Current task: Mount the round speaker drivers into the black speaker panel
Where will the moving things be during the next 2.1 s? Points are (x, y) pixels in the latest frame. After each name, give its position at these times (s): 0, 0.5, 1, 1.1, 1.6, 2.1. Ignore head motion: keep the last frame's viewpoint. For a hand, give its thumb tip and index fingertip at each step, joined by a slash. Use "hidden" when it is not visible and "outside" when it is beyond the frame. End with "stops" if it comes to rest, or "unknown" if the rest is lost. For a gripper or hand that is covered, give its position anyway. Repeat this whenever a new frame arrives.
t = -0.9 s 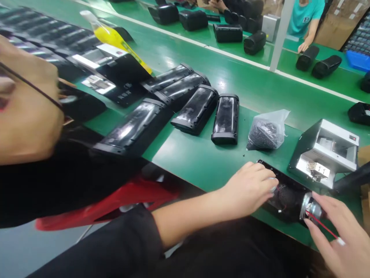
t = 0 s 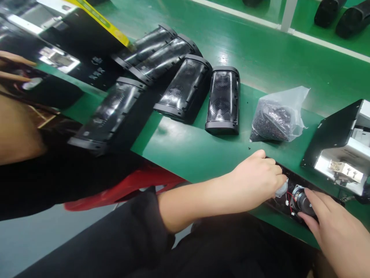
left hand: (274, 192)/(276, 186) (269, 185)/(275, 187) stops
right hand: (305, 214)/(304, 194) (312, 219)/(307, 196) (313, 218)/(305, 200) (315, 221)/(304, 201) (306, 214)/(303, 196) (306, 213)/(301, 193)

